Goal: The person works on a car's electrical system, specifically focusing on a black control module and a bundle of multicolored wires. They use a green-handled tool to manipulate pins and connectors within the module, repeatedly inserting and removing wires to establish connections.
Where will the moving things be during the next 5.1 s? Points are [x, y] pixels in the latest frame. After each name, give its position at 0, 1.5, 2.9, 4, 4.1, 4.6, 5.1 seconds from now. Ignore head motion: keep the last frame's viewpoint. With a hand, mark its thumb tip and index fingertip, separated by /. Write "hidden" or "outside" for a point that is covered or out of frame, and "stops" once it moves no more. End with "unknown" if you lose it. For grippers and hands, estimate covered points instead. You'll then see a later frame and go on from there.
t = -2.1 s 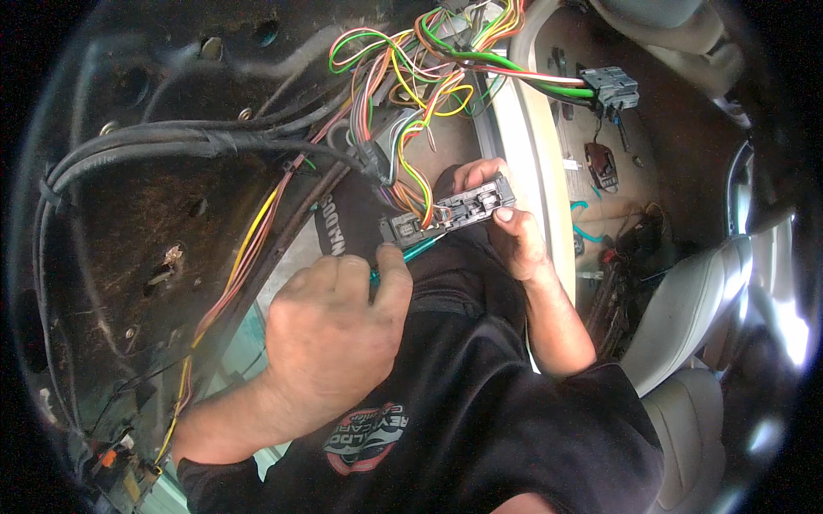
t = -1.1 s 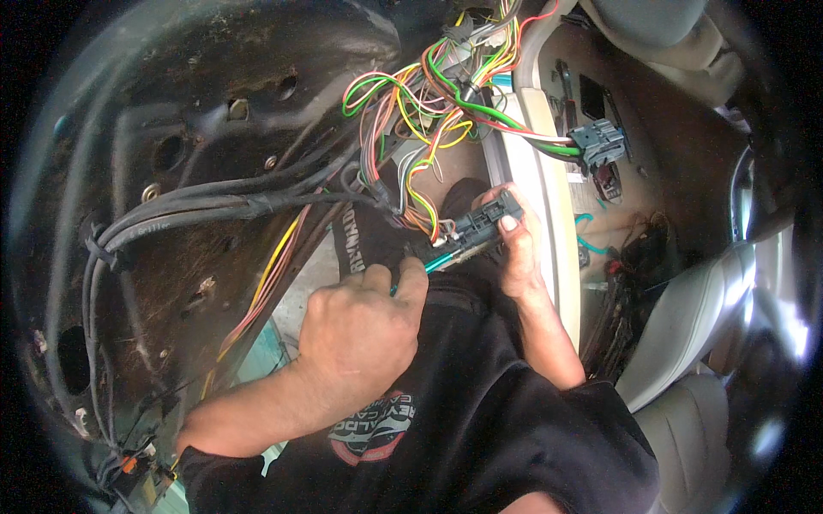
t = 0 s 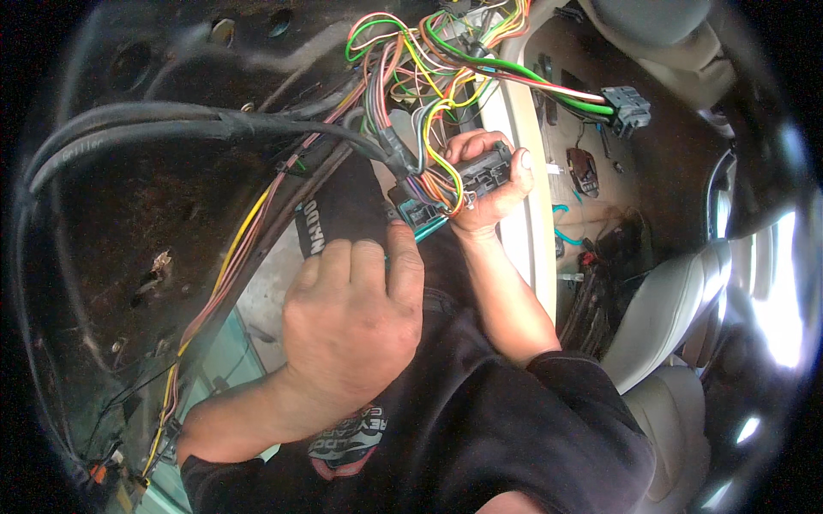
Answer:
black control module: [457, 190] [409, 254] [463, 236] [450, 224] [447, 225] [444, 200] [400, 168]
green-handled pick tool: [428, 230] [355, 255] [391, 259] [424, 237] [422, 236] [422, 216] [364, 195]
multicolored wire bundle: [418, 135] [392, 135] [373, 119] [351, 117] [353, 120] [365, 110] [334, 100]
left hand: [392, 271]/[394, 233] [399, 279]/[375, 248] [371, 285]/[381, 228] [374, 283]/[404, 227] [372, 276]/[400, 225] [365, 246]/[379, 211] [319, 235]/[339, 187]
right hand: [530, 152]/[471, 150] [412, 263]/[418, 205] [510, 215]/[497, 201] [485, 190]/[473, 192] [480, 188]/[471, 190] [460, 181]/[463, 173] [421, 149]/[438, 160]

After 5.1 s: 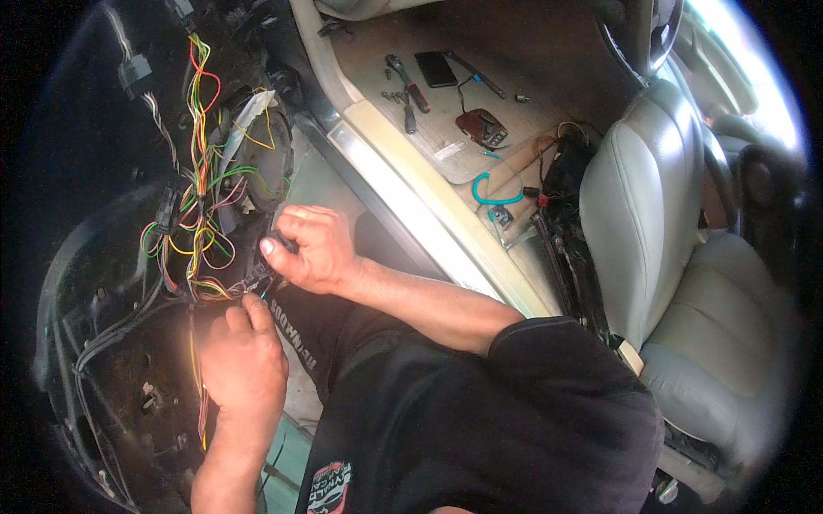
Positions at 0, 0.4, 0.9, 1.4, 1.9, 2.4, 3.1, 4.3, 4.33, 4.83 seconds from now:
black control module: [264, 267] [262, 276] [291, 276] [301, 282] [313, 294] [322, 300] [302, 301] [285, 301] [284, 302] [297, 289]
green-handled pick tool: [265, 296] [275, 299] [289, 304] [288, 348] [283, 323] [279, 319] [275, 324] hidden hidden [258, 349]
multicolored wire bundle: [193, 257] [197, 262] [223, 255] [225, 254] [229, 248] [248, 244] [252, 233] [260, 206] [260, 206] [253, 200]
left hand: [252, 339]/[243, 301] [248, 333]/[248, 316] [287, 334]/[278, 324] [282, 329]/[290, 314] [297, 309]/[288, 293] [292, 298]/[284, 303] [304, 325]/[280, 312] [302, 328]/[265, 305] [301, 329]/[265, 305] [268, 364]/[235, 335]
right hand: [264, 246]/[293, 240] [266, 264]/[292, 248] [305, 255]/[304, 247] [320, 329]/[318, 280] [287, 285]/[302, 237] [315, 241]/[317, 264] [302, 284]/[286, 257] [301, 261]/[278, 239] [301, 261]/[277, 241] [293, 258]/[305, 234]

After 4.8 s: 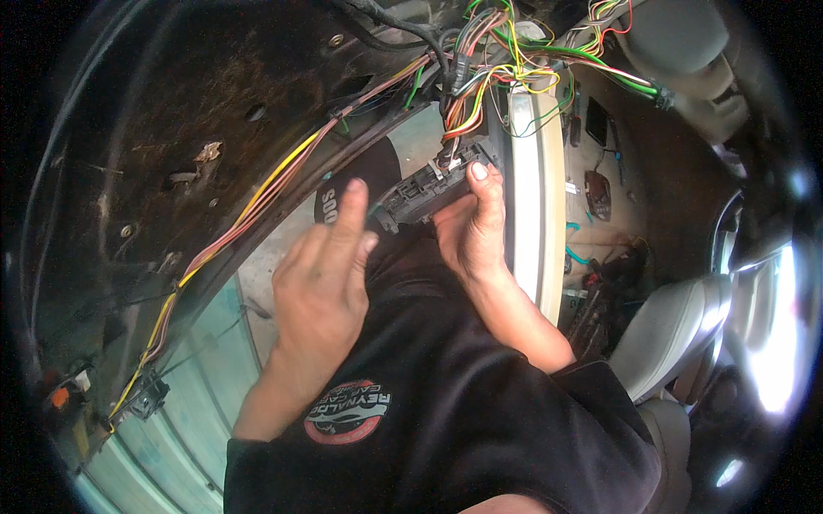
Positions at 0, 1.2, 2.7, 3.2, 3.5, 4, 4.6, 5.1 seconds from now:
black control module: [432, 190] [453, 207] [456, 203] [456, 202] [453, 196] [457, 194] [452, 202] [453, 206]
green-handled pick tool: [370, 216] [428, 240] [433, 239] [433, 236] [433, 231] [434, 224] [428, 239] [431, 255]
multicolored wire bundle: [473, 87] [438, 96] [439, 96] [432, 98] [426, 100] [434, 101] [458, 108] [489, 108]
left hand: [363, 239]/[358, 183] [399, 288]/[409, 234] [401, 282]/[400, 238] [401, 277]/[394, 255] [386, 262]/[386, 247] [401, 262]/[392, 241] [400, 279]/[397, 240] [397, 308]/[394, 265]
right hand: [474, 166]/[475, 154] [465, 199]/[502, 187] [473, 203]/[503, 183] [461, 205]/[503, 182] [453, 203]/[498, 178] [460, 197]/[507, 173] [479, 205]/[495, 165] [488, 204]/[486, 158]

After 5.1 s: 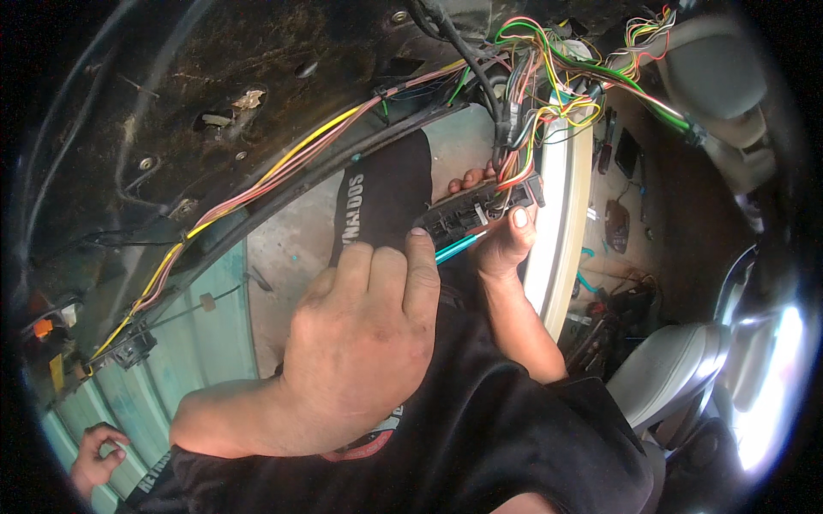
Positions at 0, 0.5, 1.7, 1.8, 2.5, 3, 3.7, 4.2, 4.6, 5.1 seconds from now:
green-handled pick tool: [453, 249] [460, 259] [460, 250] [465, 243] [458, 239] [460, 245] [448, 249] [447, 265] [460, 259] [455, 252]
multicolored wire bundle: [530, 118] [535, 115] [490, 105] [489, 104] [490, 101] [495, 109] [489, 100] [494, 93] [498, 92] [480, 92]
left hand: [408, 297]/[414, 253] [423, 327]/[438, 277] [429, 316]/[432, 277] [424, 311]/[427, 277] [421, 308]/[422, 264] [428, 311]/[434, 263] [410, 311]/[417, 268] [410, 325]/[418, 285] [412, 324]/[426, 276] [409, 313]/[424, 266]
right hand: [514, 211]/[518, 167] [523, 212]/[477, 168] [498, 207]/[503, 167] [495, 207]/[508, 166] [496, 198]/[501, 160] [494, 201]/[504, 161] [502, 195]/[497, 174] [505, 202]/[500, 186] [501, 206]/[513, 180] [490, 203]/[513, 182]

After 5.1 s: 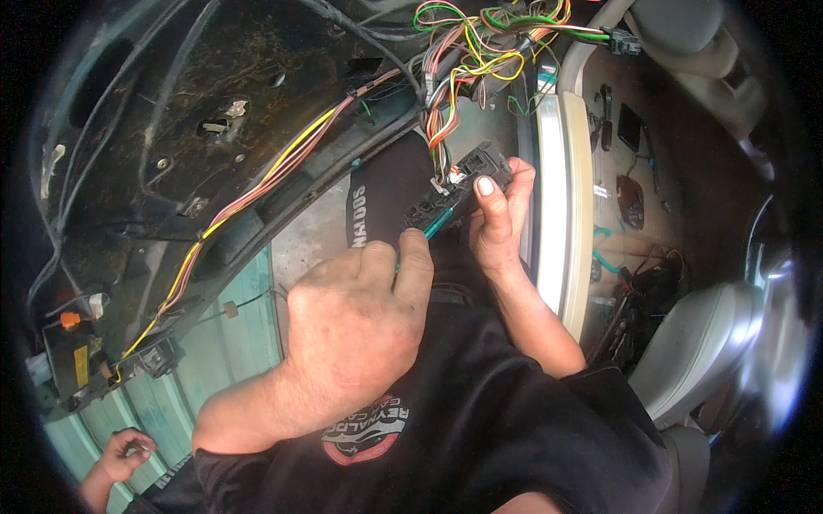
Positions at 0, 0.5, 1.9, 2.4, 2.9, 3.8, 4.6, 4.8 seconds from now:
black control module: [458, 188] [460, 180] [465, 181] [474, 171] [480, 183] [473, 190] [442, 229] [475, 254]
green-handled pick tool: [437, 222] [431, 205] [433, 201] [431, 192] [430, 197] [432, 211] [565, 247] [586, 254]
multicolored wire bundle: [450, 80] [442, 89] [464, 88] [479, 95] [498, 104] [468, 94] [399, 62] [449, 47]
left hand: [401, 287]/[408, 239] [379, 255]/[401, 215] [402, 241]/[409, 213] [395, 230]/[408, 200] [405, 254]/[413, 214] [395, 258]/[413, 217] [422, 274]/[414, 251] [572, 264]/[577, 241]
right hand: [476, 180]/[502, 160] [466, 177]/[503, 154] [529, 156]/[500, 151] [534, 152]/[511, 135] [521, 128]/[508, 129] [526, 158]/[504, 153] [456, 214]/[437, 192] [500, 208]/[481, 186]

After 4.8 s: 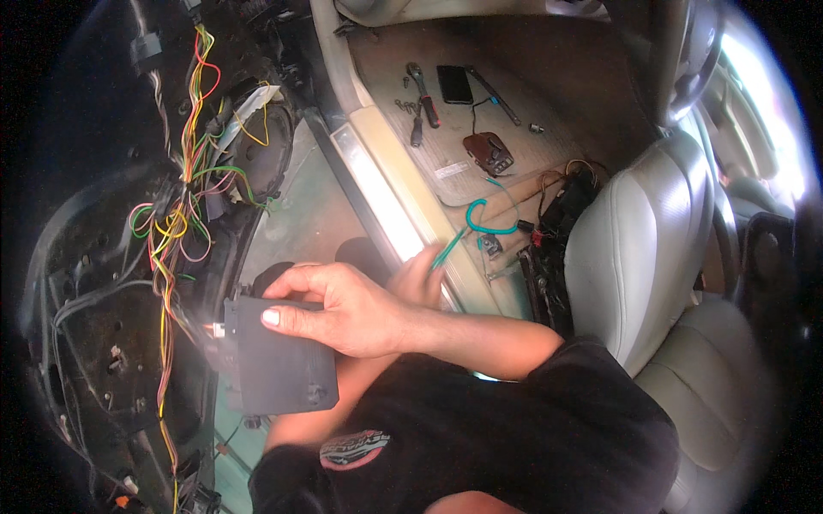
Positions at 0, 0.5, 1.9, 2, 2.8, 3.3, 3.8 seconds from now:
black control module: [282, 356] [296, 301] [272, 282] [277, 283] [295, 261] [301, 278] [296, 222]
green-handled pick tool: [445, 253] [485, 183] stops
multicolored wire bundle: [167, 238] [200, 228] [181, 230] [180, 227] stops
left hand: [441, 269]/[436, 243] [390, 333]/[376, 300] [268, 332]/[239, 308] [267, 317]/[236, 298] [272, 300]/[244, 288] [255, 308]/[239, 279] [257, 306]/[256, 284]
right hand: [270, 318]/[267, 297] [332, 348]/[288, 235] [291, 333]/[281, 239] [286, 324]/[284, 182] [325, 312]/[306, 198] [316, 335]/[329, 209] [295, 308]/[330, 191]

